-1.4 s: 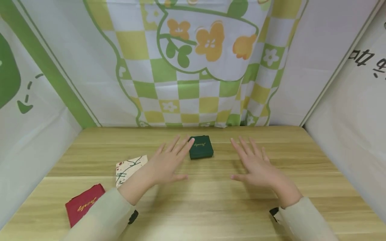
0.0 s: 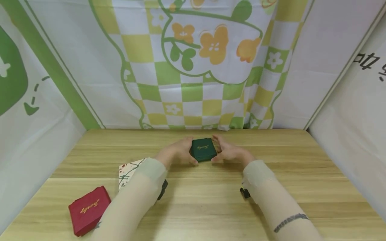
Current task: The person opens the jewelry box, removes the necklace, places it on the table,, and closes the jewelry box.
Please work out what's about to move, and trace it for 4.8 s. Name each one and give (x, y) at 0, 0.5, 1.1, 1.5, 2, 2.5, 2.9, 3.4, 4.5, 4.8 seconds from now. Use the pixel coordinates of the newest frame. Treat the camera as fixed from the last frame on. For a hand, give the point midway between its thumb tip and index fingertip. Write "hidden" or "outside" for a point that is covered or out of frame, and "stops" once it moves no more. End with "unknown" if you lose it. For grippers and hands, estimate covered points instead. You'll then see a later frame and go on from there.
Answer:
green jewelry box lid: (204, 149) (204, 150) (211, 151) (214, 150) (216, 157) (218, 165) (218, 163) (217, 161) (217, 155) (217, 155)
left hand: (191, 150) (191, 152) (198, 154) (200, 152) (201, 158) (202, 167) (203, 165) (203, 166) (199, 162) (198, 161)
right hand: (206, 146) (205, 147) (211, 150) (214, 150) (217, 156) (218, 165) (218, 164) (218, 161) (217, 157) (218, 156)

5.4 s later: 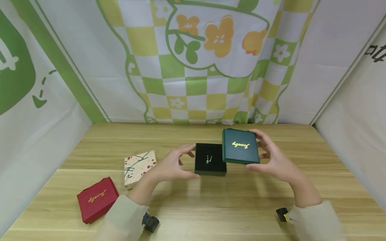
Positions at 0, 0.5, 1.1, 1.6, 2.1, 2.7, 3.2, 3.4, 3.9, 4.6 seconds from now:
green jewelry box lid: (241, 146) (258, 157) (268, 176) (273, 178) stops
green jewelry box base: (210, 163) (206, 163) (201, 160) (202, 162) (207, 163) (204, 162) (204, 162) (205, 164) (210, 163) (210, 165)
black foam insert: (210, 157) (206, 159) (201, 156) (202, 158) (207, 160) (204, 159) (204, 159) (206, 161) (209, 160) (210, 162)
thin silver necklace: (209, 159) (204, 160) (200, 158) (200, 160) (206, 161) (203, 160) (203, 160) (204, 163) (210, 164) (211, 166)
left hand: (193, 158) (189, 159) (183, 157) (185, 158) (189, 159) (192, 160) (191, 160) (193, 162) (195, 161) (196, 162)
right hand: (240, 147) (256, 155) (266, 173) (272, 176) (222, 154) (207, 155) (207, 156) (208, 159) (211, 159) (214, 153)

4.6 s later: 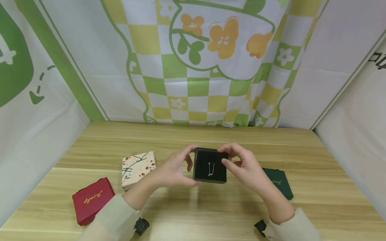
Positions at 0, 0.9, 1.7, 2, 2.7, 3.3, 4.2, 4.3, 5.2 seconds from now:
green jewelry box base: (210, 168) (210, 172) (213, 181) (213, 183) (212, 183) (210, 182) (208, 188) stops
black foam insert: (211, 165) (210, 166) (213, 166) (215, 164) (220, 156) (225, 145) (243, 146) (242, 147) (230, 152)
thin silver necklace: (211, 169) (210, 170) (212, 169) (213, 166) (219, 160) (224, 149) (241, 150) (241, 150) (228, 156)
left hand: (197, 164) (197, 164) (198, 168) (199, 169) (199, 175) (196, 175) (195, 183) (196, 179) (210, 148)
right hand: (215, 156) (212, 155) (215, 155) (217, 154) (225, 146) (231, 136) (250, 136) (249, 137) (234, 141)

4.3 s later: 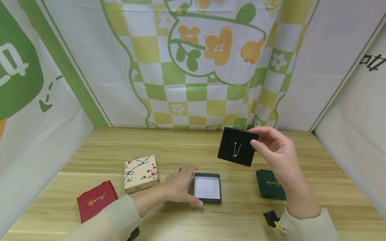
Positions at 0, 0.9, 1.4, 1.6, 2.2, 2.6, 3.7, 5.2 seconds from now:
black foam insert: (238, 147) (226, 152) (221, 153) (220, 154) (215, 151) (214, 150) (216, 155) (217, 160)
thin silver necklace: (236, 150) (225, 156) (220, 156) (219, 157) (215, 154) (214, 154) (218, 151) (220, 152)
left hand: (196, 181) (208, 149) (208, 152) (208, 154) (204, 152) (203, 152) (206, 154) (206, 160)
right hand: (244, 137) (230, 141) (224, 141) (223, 141) (217, 147) (209, 159) (215, 152) (218, 150)

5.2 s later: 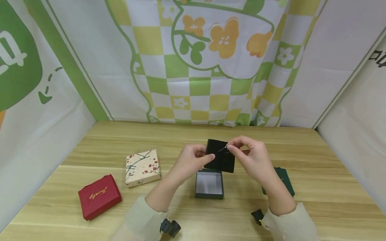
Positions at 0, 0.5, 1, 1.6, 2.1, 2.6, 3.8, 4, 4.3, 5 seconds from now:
black foam insert: (220, 156) (222, 159) (221, 159) (221, 159) (221, 159) (221, 160) (215, 162) (212, 162) (211, 161) (211, 165)
thin silver necklace: (224, 149) (229, 150) (230, 149) (234, 146) (236, 144) (238, 145) (240, 140) (242, 139) (243, 138) (247, 139)
left hand: (209, 156) (210, 160) (205, 160) (205, 161) (205, 160) (207, 161) (200, 163) (198, 163) stops
right hand: (221, 146) (226, 143) (231, 139) (243, 130) (250, 127) (251, 127) (258, 118) (264, 116) (266, 115) (271, 114)

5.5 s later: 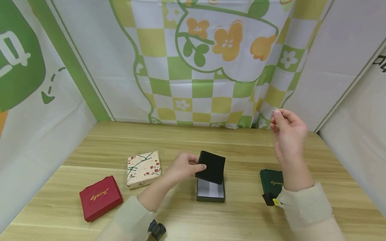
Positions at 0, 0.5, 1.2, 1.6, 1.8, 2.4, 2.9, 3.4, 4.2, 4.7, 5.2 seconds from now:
black foam insert: (210, 167) (204, 167) (204, 170) stops
thin silver necklace: (272, 129) (246, 128) (233, 125) (228, 130) (229, 130) (241, 133) (247, 138) (252, 142) (253, 144) stops
left hand: (197, 167) (188, 167) stops
right hand: (265, 110) (238, 110) (227, 104) (228, 105) (230, 107) (246, 115) (258, 121) (264, 129) (270, 139) unknown

